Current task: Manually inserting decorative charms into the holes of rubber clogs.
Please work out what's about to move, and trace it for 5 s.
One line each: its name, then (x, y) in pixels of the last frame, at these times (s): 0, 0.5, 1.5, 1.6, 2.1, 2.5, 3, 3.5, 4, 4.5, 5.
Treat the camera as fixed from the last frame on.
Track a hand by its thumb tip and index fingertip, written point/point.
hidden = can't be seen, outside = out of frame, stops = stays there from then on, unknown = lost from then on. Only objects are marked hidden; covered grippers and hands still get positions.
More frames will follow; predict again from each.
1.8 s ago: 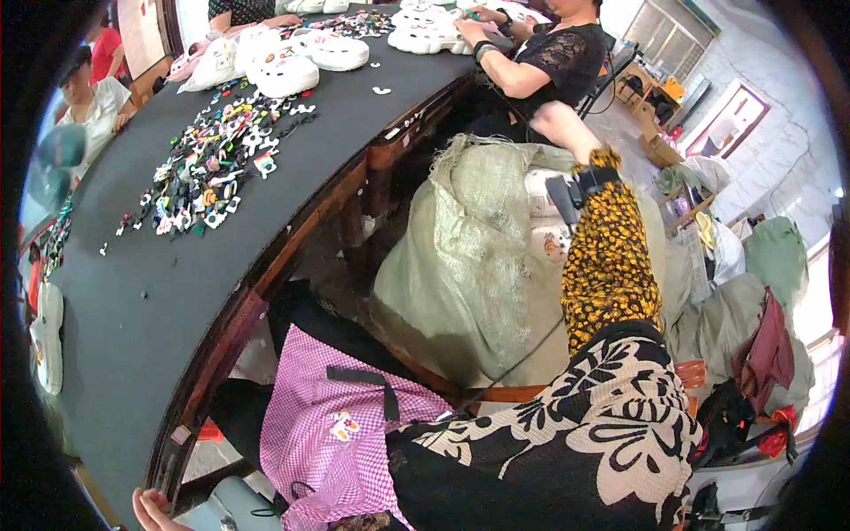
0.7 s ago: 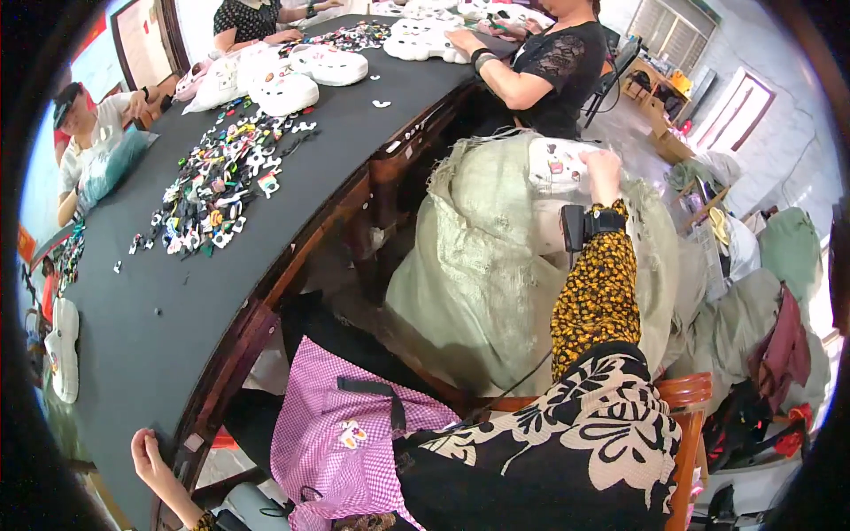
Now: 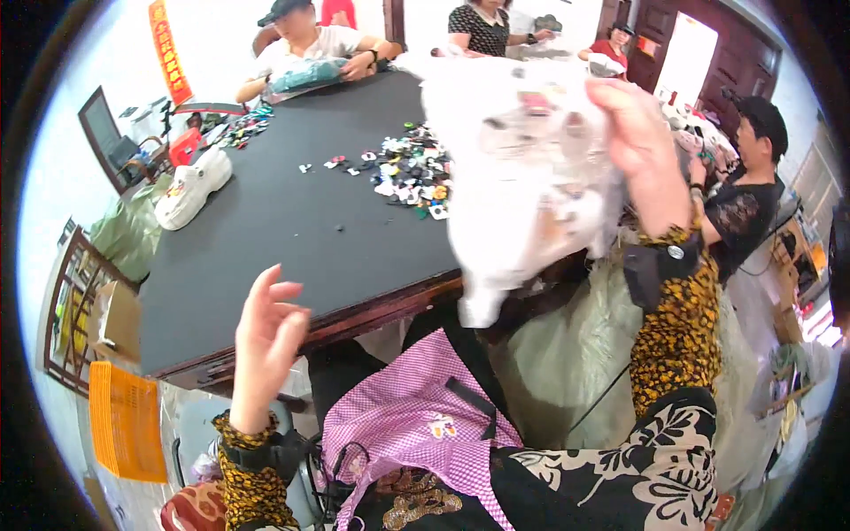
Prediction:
clear plastic bag: (515, 179) (348, 218) (362, 209) (369, 209) (352, 214) (347, 208) (337, 221) (309, 237) (222, 272) (226, 269) (240, 260)
white clog with horse charm: hidden hidden (364, 160) (372, 160) (347, 170) (330, 170) (287, 171) (307, 183) (361, 173) (366, 122) (336, 187)
white clog with cartoon girl charm: hidden (336, 242) (352, 243) (357, 243) (342, 244) (353, 238) (341, 279) (356, 296) (395, 272) (361, 219) (334, 262)
left hand: (303, 319)/(276, 268) (302, 299)/(262, 247) (273, 277)/(257, 252) (275, 283)/(263, 266) (257, 277)/(258, 271) (223, 274)/(223, 275) (192, 232)/(229, 227) (200, 246)/(210, 248) (144, 279)/(149, 282) (158, 276)/(152, 265) (177, 264)/(155, 246)
right hand: (588, 92)/(582, 83) (316, 160)/(315, 145) (416, 207)/(408, 194) (404, 201)/(403, 188) (377, 199)/(373, 181) (381, 183)/(371, 167) (378, 199)/(357, 176) (386, 209)/(367, 193) (428, 200)/(419, 190) (424, 171)/(426, 152) (367, 206)/(367, 202)

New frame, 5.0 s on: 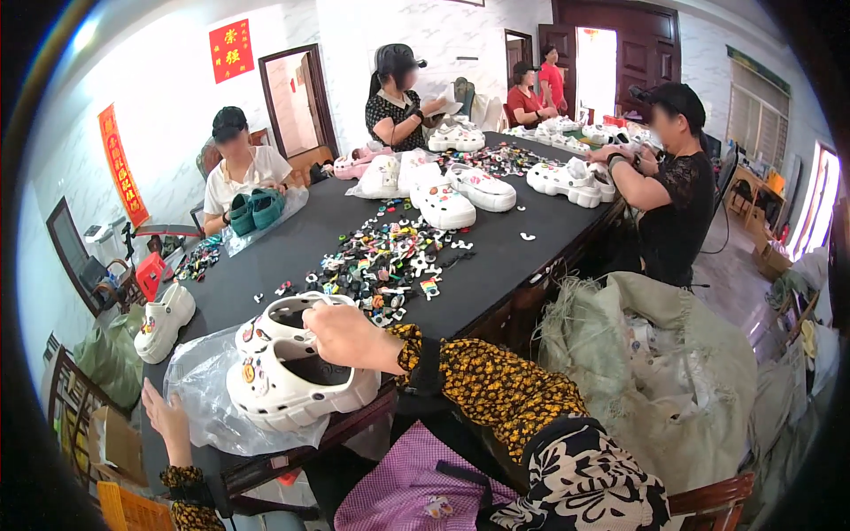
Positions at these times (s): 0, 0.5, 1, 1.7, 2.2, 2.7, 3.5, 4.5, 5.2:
clear plastic bag: (223, 392) (194, 390) stops
white clog with horse charm: (286, 323) (278, 330) (351, 347) (311, 339) (311, 339) (313, 361) (287, 401) (284, 410) (293, 399)
white clog with cartoon girl charm: (303, 385) (302, 382) (294, 378) (260, 382) (272, 384) (261, 361) stops
left hand: (168, 397)/(145, 380) (238, 425)/(235, 420) (264, 441)/(258, 428) (227, 419)/(221, 399) (278, 361)/(262, 376) (278, 350)/(263, 361) (260, 390)/(249, 381) (277, 388)/(287, 398) (287, 389)/(295, 381)
right hand: (318, 332)/(317, 328) (324, 349)/(328, 332) (297, 331)/(282, 330) (271, 385)/(252, 378) (378, 345)/(369, 328) (360, 386)/(344, 362) (355, 376)/(345, 374) (344, 375)/(328, 356) (318, 387)/(304, 371)

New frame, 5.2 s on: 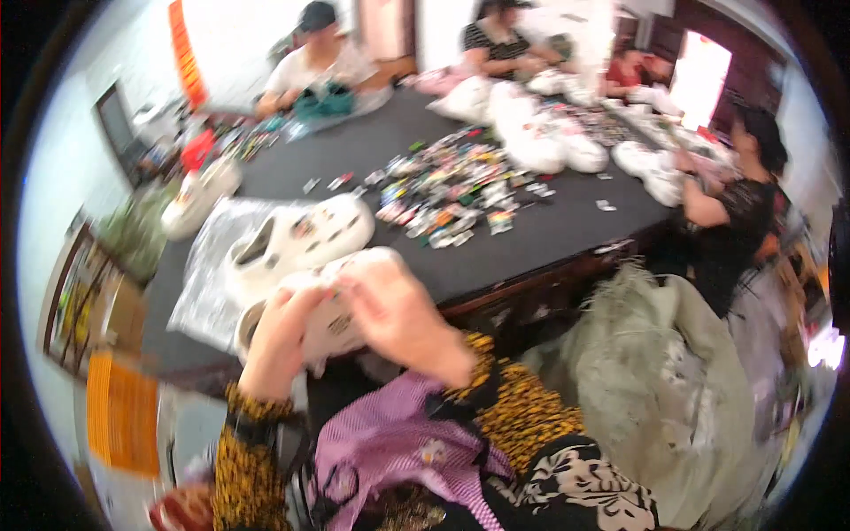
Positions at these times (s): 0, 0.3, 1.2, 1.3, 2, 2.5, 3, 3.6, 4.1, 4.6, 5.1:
white clog with horse charm: (325, 308) (328, 316) (331, 320) (328, 322) (308, 327) (305, 331) (305, 330) (309, 333) (308, 334) (307, 346) (311, 353)
pink car charm: (344, 276) (344, 276) (344, 276) (344, 276) (344, 276) (340, 287) (338, 298) hidden hidden (344, 307) hidden
left hand: (316, 292)/(327, 285) (305, 297)/(314, 286) (305, 305)/(311, 290) (302, 306)/(306, 291) (315, 304)/(322, 303) (319, 303)/(331, 299) (319, 303)/(333, 295) (318, 306)/(331, 302) (319, 309)/(334, 304) (325, 309)/(341, 299) (329, 326)/(345, 311)
right hand: (352, 298)/(342, 276) (336, 303)/(328, 280) (332, 320)/(319, 287) (332, 325)/(316, 294) (342, 326)/(328, 316) (360, 292)/(349, 281) (355, 298)/(338, 280) (353, 294)/(343, 287) (354, 308)/(345, 291) (358, 296)/(345, 286) (328, 286)/(326, 281)

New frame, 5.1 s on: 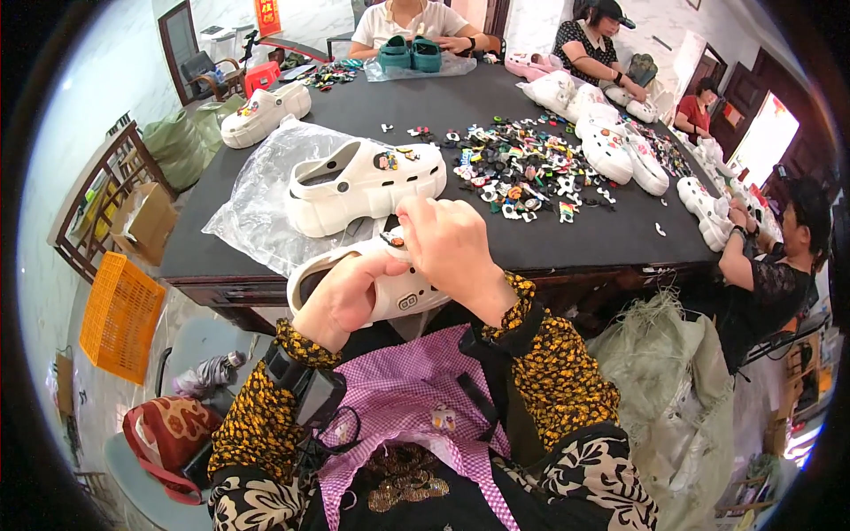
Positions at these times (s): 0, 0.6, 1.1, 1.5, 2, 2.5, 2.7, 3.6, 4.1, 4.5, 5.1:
white clog with horse charm: (380, 279) (387, 266) (371, 243) (366, 239) (360, 209) (362, 201) stops
white clog with cartoon girl charm: (367, 183) (367, 183) (367, 183) (367, 183) (367, 183) (367, 163) (366, 165) (367, 161) (364, 157) (361, 161) (399, 128)
left hand: (398, 260)/(415, 250) (404, 223)/(415, 231) (386, 205)/(385, 233) (342, 234)/(329, 243) (338, 200)/(352, 203) (341, 129)/(334, 144) (365, 140)/(361, 157) (361, 152)/(371, 151) (368, 151)/(367, 152) (366, 148)/(362, 147) (413, 110)/(416, 109)
right hand: (408, 220)/(409, 213) (456, 185)/(453, 174) (531, 147)/(535, 146) (519, 145)/(519, 144) (419, 165)/(414, 144) (422, 170)/(415, 151) (424, 178)/(412, 158) (419, 157)/(411, 144) (391, 153)/(386, 139) (388, 152)/(380, 140) (420, 98)/(423, 91)

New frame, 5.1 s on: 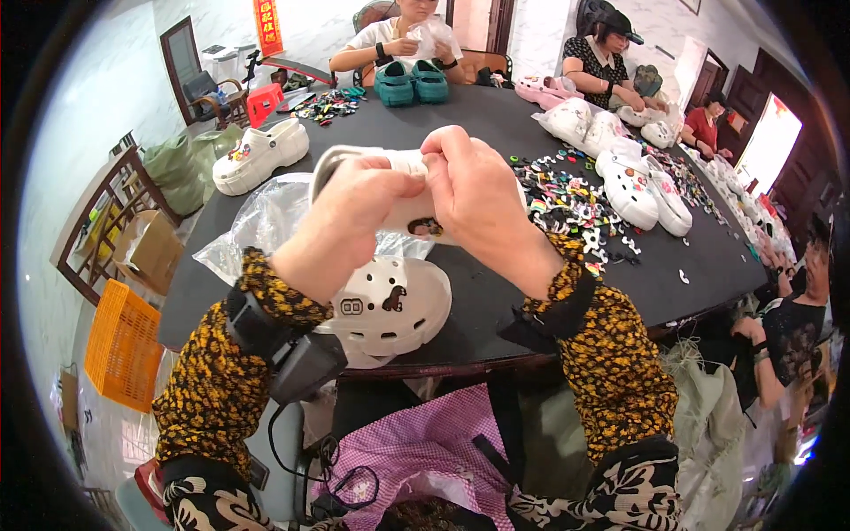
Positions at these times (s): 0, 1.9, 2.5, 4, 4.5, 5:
white clog with cartoon girl charm: (405, 196) (411, 222) (420, 208) (408, 212) (401, 224) (401, 224)
left hand: (422, 181)/(426, 179) (413, 200)/(414, 201) (405, 187)/(411, 191) (408, 192)/(406, 200) (382, 210)/(379, 192) (332, 258)/(329, 229)
right hand: (430, 165)/(434, 155) (443, 201)/(446, 192) (489, 133)/(489, 127) (491, 201)/(483, 195) (511, 225)/(502, 221) (489, 251)/(489, 242)

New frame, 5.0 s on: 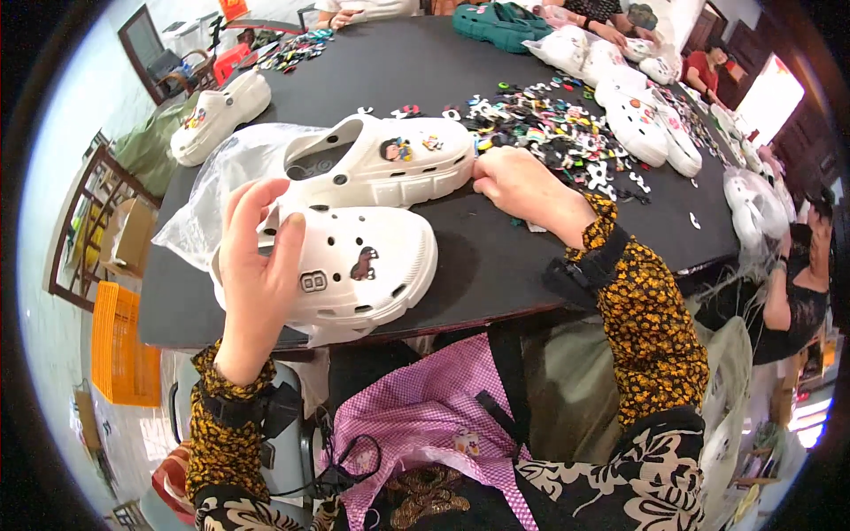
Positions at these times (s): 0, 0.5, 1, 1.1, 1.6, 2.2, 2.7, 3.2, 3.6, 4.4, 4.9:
white clog with horse charm: (335, 268) (321, 275) (319, 281) (317, 280) (314, 281) (318, 277) (319, 274) (322, 279) (318, 274) stops
dark oval charm: hidden hidden (413, 206) (398, 214) (380, 238) (366, 226) (364, 226) (361, 236) (360, 227) stops
left hand: (289, 218)/(281, 184) (267, 221)/(278, 230) (306, 266)/(317, 255) (309, 268)/(320, 256) (311, 263)/(323, 253) (315, 257)/(324, 252) (317, 252)/(318, 265) (320, 253)/(328, 254) (317, 241)/(327, 249) (314, 247)/(325, 249) (314, 248)/(328, 245)
right hand: (479, 188)/(478, 178) (483, 188)/(492, 181) (422, 197)/(407, 174) (406, 211)/(395, 189) (401, 234)/(378, 219) (387, 239)/(374, 216) (392, 234)/(373, 223) (394, 255)/(371, 244) (400, 246)/(373, 234) (371, 299)/(365, 282) (368, 306)/(367, 286)

